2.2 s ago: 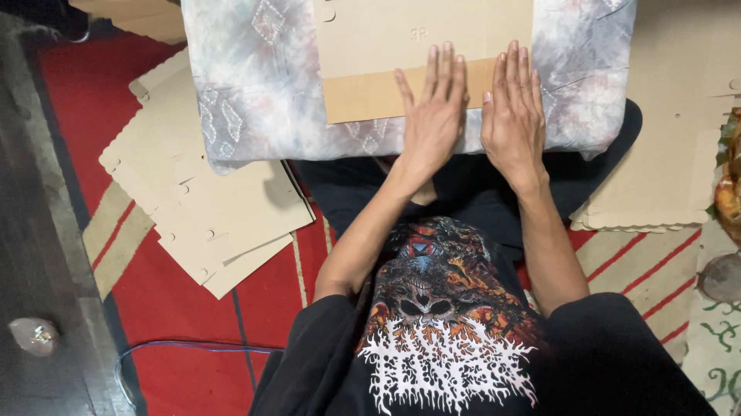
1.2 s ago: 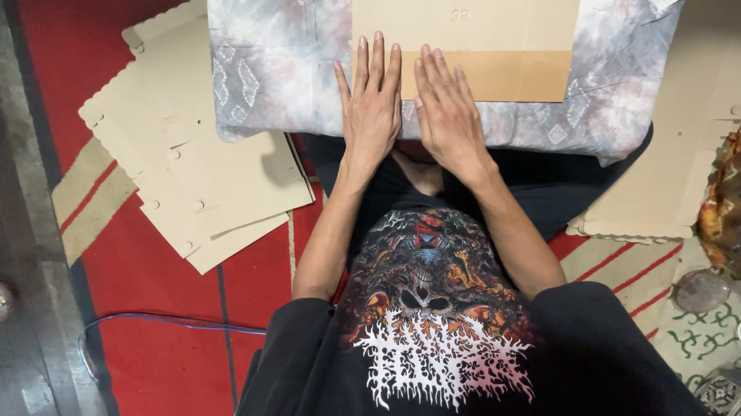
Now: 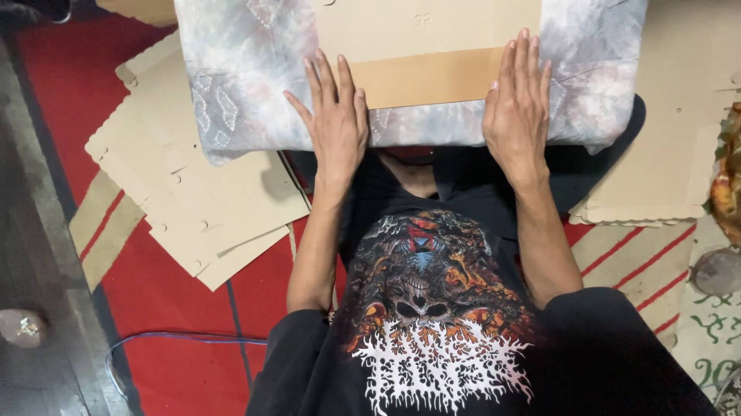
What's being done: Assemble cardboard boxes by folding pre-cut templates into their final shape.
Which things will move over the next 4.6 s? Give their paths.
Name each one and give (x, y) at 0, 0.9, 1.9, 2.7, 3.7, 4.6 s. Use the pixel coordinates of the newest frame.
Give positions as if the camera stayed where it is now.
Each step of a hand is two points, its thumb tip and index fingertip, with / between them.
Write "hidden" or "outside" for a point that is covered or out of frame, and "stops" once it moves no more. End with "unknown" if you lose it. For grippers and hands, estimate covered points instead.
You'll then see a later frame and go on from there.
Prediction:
left hand: (359, 91)/(340, 55) (362, 91)/(343, 54) (375, 94)/(357, 56) (377, 93)/(366, 54) (375, 93)/(363, 53) (451, 98)/(457, 51)

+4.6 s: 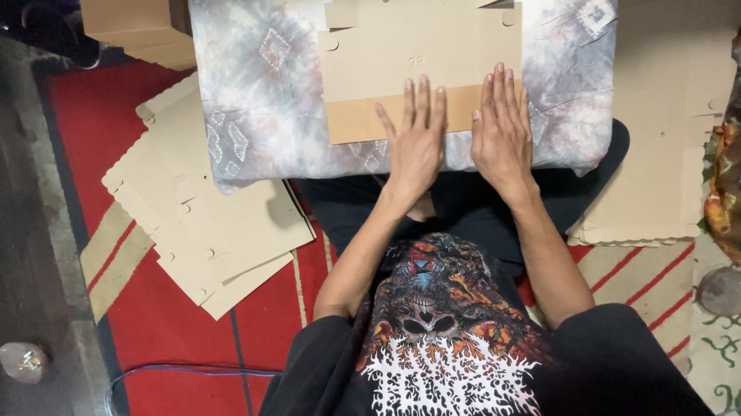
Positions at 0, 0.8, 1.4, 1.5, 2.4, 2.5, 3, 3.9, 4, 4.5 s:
left hand: (440, 126)/(442, 86) (365, 126)/(354, 93) (370, 125)/(354, 94) (370, 125)/(355, 94) (443, 116)/(439, 77) (402, 119)/(398, 84) (358, 124)/(346, 91) (474, 121)/(483, 79) (445, 124)/(455, 82) (353, 129)/(346, 93)
right hand: (477, 113)/(489, 74) (468, 111)/(479, 71) (385, 125)/(380, 87) (400, 126)/(396, 86) (477, 104)/(489, 65) (476, 105)/(488, 67) (377, 126)/(375, 87) (487, 114)/(495, 76) (484, 115)/(495, 77) (409, 128)/(412, 89)

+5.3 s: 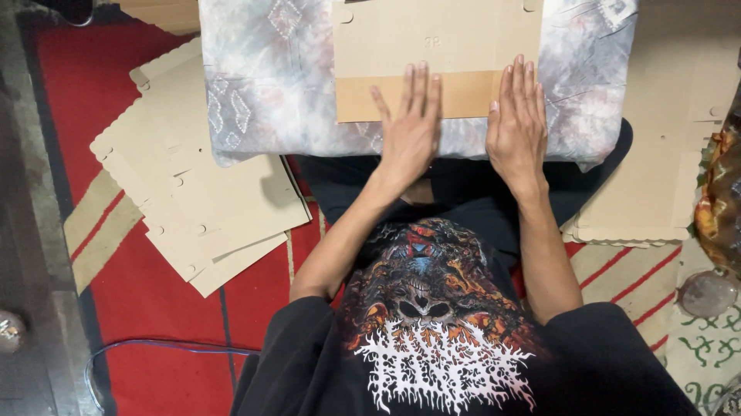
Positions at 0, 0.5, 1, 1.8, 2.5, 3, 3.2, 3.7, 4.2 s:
tan cardboard box template with folded brown flap: (435, 42) (435, 50) (426, 53) (435, 49) (436, 54) (430, 54) (434, 51) (437, 55) (432, 57)
left hand: (426, 118)/(436, 72) (400, 107)/(400, 70) (366, 107)/(357, 72) (397, 103)/(390, 68) (381, 112)/(369, 77) (377, 108)/(366, 73) (378, 108)/(368, 72) (474, 118)/(491, 78) (369, 111)/(358, 75)
right hand: (497, 105)/(509, 65) (497, 109)/(509, 71) (376, 126)/(370, 89) (496, 118)/(510, 81) (493, 120)/(510, 83) (405, 114)/(405, 75) (484, 110)/(496, 70) (493, 112)/(505, 76) (489, 115)/(502, 76)

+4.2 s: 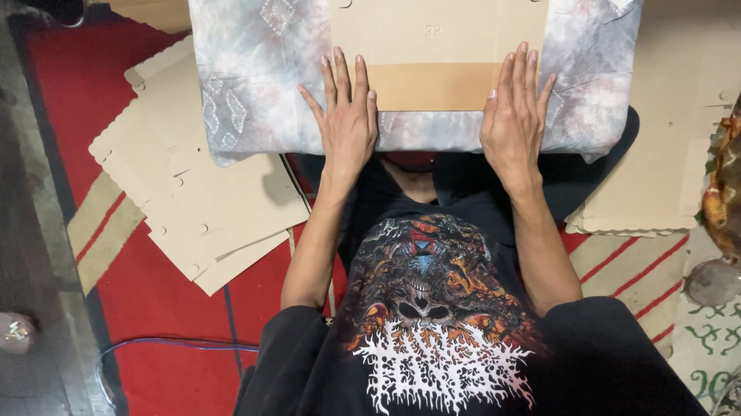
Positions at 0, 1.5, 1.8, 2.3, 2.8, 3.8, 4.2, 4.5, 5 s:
left hand: (371, 94)/(359, 56) (448, 97)/(451, 58) (377, 99)/(360, 63) (376, 93)/(360, 57) (431, 94)/(443, 48) (372, 100)/(362, 62) (376, 96)/(364, 59) (474, 97)/(478, 55) (397, 105)/(398, 67)
right hand: (497, 95)/(512, 52) (495, 98)/(515, 56) (472, 98)/(492, 57) (439, 98)/(445, 56) (490, 97)/(505, 57) (381, 104)/(380, 64) (496, 97)/(514, 55) stops

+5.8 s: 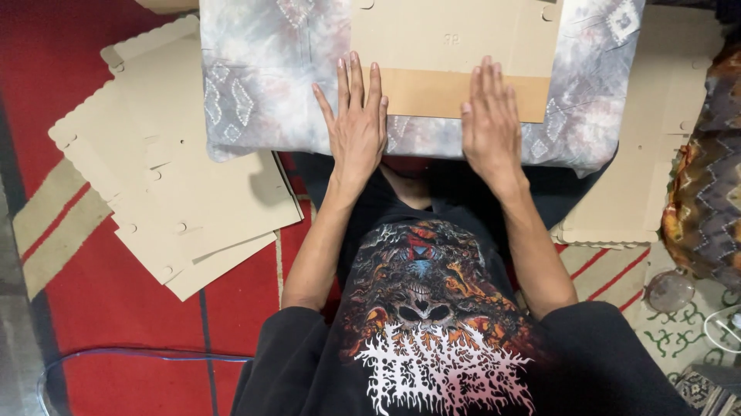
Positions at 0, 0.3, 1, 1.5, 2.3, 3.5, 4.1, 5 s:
left hand: (384, 98)/(376, 63) (429, 103)/(438, 63) (391, 104)/(388, 66) (389, 104)/(384, 66) (491, 116)/(496, 77) (406, 128)/(381, 84) (454, 148)/(442, 96) (411, 134)/(389, 93)
right hand: (468, 106)/(480, 66) (511, 108)/(530, 70) (508, 113)/(524, 73) (401, 115)/(397, 77) (500, 116)/(511, 80) (487, 126)/(515, 87) (486, 128)/(513, 91) (494, 131)/(518, 95)

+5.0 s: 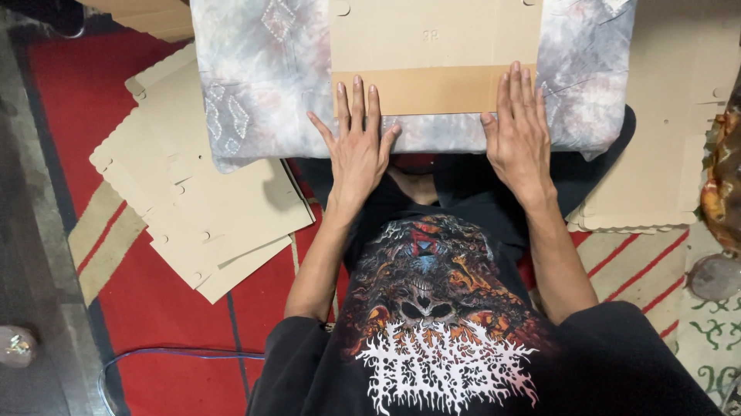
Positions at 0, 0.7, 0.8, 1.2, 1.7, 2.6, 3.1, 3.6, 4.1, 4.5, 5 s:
left hand: (400, 126)/(373, 86) (378, 113)/(371, 77) (371, 116)/(360, 81) (373, 116)/(363, 80) (432, 122)/(439, 77) (378, 109)/(366, 74) (383, 109)/(369, 73) (485, 125)/(495, 85) (374, 122)/(355, 84) (370, 118)/(355, 83) (369, 117)/(353, 81)
right hand: (484, 114)/(505, 74) (487, 114)/(506, 76) (468, 115)/(488, 75) (395, 124)/(395, 86) (485, 112)/(499, 75) (383, 119)/(379, 81) (488, 111)/(499, 72) (491, 114)/(501, 79) (486, 113)/(496, 76) (367, 127)/(367, 89) (459, 113)/(466, 75)

